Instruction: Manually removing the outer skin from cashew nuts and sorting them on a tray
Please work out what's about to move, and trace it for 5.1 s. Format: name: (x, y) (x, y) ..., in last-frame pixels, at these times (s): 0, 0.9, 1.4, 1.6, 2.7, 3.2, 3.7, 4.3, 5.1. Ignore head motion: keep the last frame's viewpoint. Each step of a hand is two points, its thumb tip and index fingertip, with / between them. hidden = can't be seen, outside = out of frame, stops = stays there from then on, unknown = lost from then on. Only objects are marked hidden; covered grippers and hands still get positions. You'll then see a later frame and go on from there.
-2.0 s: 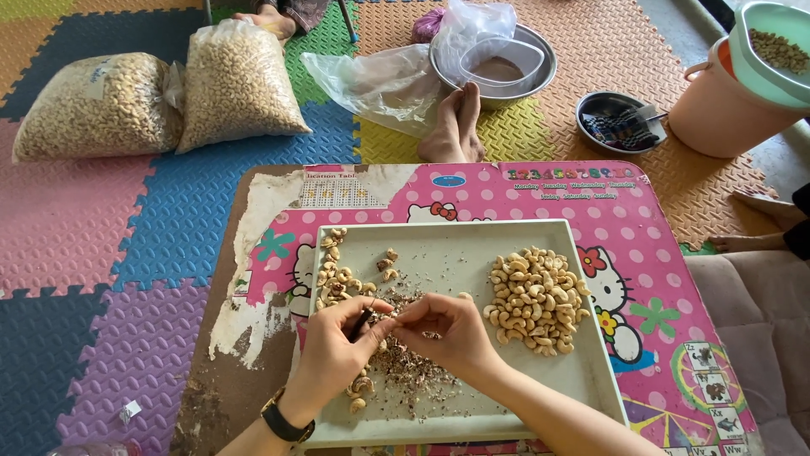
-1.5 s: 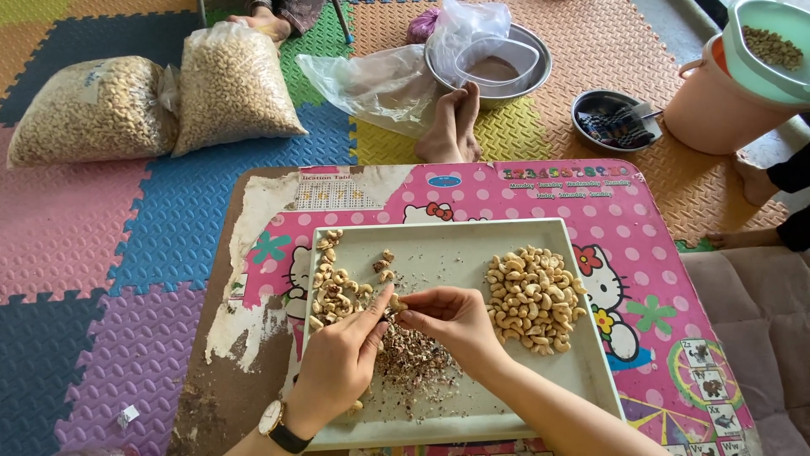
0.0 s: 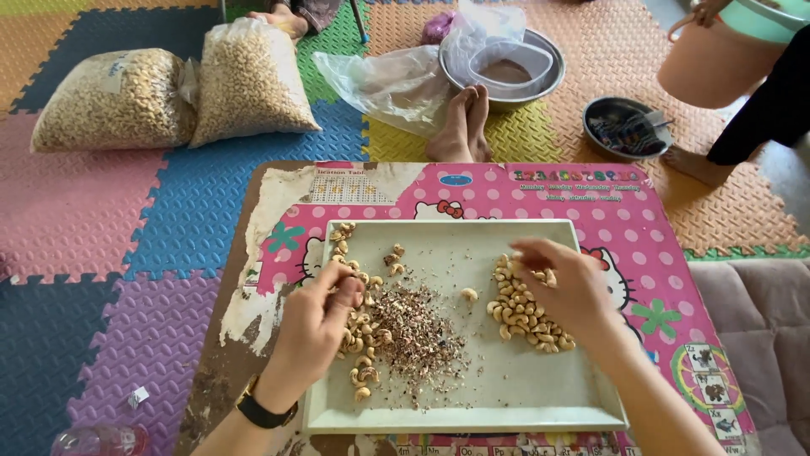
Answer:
small black peeling knife: (337, 289) (310, 318) hidden hidden hidden hidden hidden (353, 338) (294, 352)
cashew nut with skin patches: (397, 269) (384, 266) (398, 295) (398, 297) hidden hidden hidden (422, 294) (401, 317)
left hand: (361, 285)/(365, 292) (339, 296)/(346, 293) (379, 325)/(395, 286) (382, 327)/(396, 286) (377, 331)/(398, 299) (379, 327)/(395, 301) (384, 334)/(404, 306) (382, 334)/(391, 285) (382, 332)/(403, 293)
right hand: (517, 276)/(510, 249) (393, 277)/(385, 269) (410, 310)/(404, 294) (409, 313)/(403, 299) (481, 258)/(474, 233) unknown

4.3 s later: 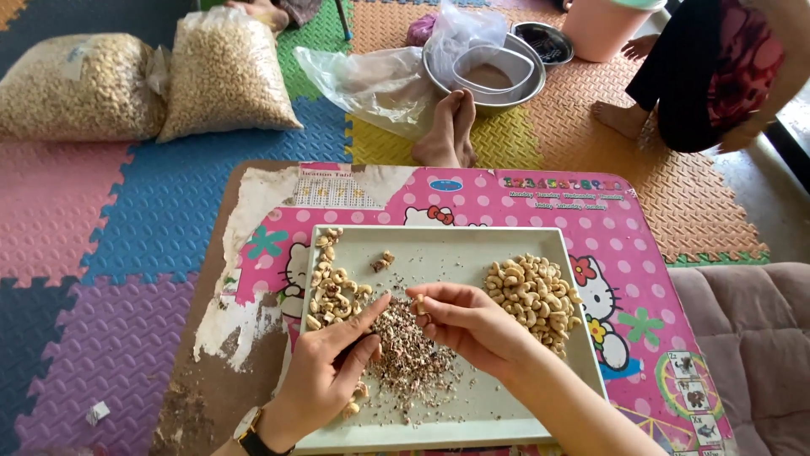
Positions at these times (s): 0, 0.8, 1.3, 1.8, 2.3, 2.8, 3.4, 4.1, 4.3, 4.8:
small black peeling knife: (347, 352) (282, 367) (278, 365) hidden hidden hidden hidden hidden hidden (283, 329)
cashew nut with skin patches: (419, 305) (397, 330) (394, 324) (494, 285) hidden hidden hidden hidden hidden hidden
cashew nut: (363, 291) (363, 291) (363, 291) (363, 291) (363, 291) (357, 289) (375, 300) (402, 318) (401, 312) (535, 306)
left hand: (377, 347)/(389, 297) (376, 345)/(399, 305) (367, 339)/(394, 303) (334, 310)/(343, 275) (333, 311)/(343, 274) (328, 316)/(341, 275) (343, 329)/(357, 289) (365, 344)/(382, 307) (362, 343)/(378, 303) (318, 310)/(327, 271)
right hand: (431, 305)/(413, 294) (408, 325)/(393, 316) (411, 327)/(394, 312) (501, 302)/(492, 284) (389, 296)/(378, 288) (366, 294)/(359, 286) (382, 300)/(376, 300) (413, 320)/(401, 307) (413, 316)/(401, 298) (546, 315)/(533, 300)

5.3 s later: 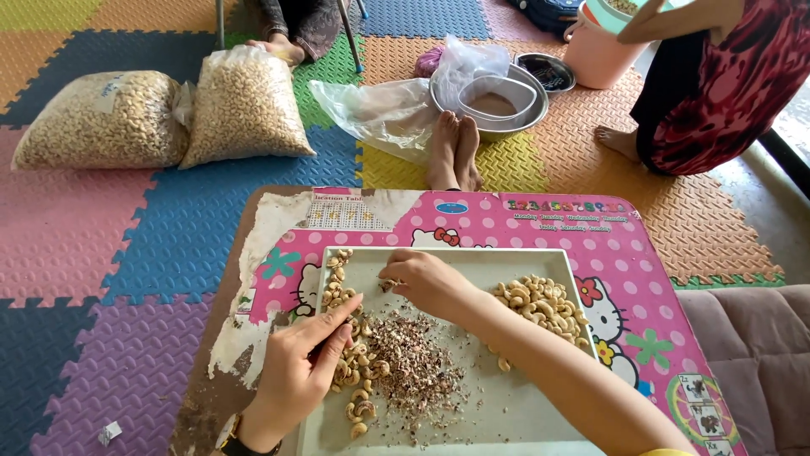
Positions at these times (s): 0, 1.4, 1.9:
brown-skinned cashew nut: (386, 284) (428, 338) (434, 337)
left hand: (349, 334)/(359, 298) (402, 362)/(427, 329) (405, 370)/(429, 339)
right hand: (398, 290)/(382, 279) (438, 340)/(424, 331) (438, 335)/(428, 328)

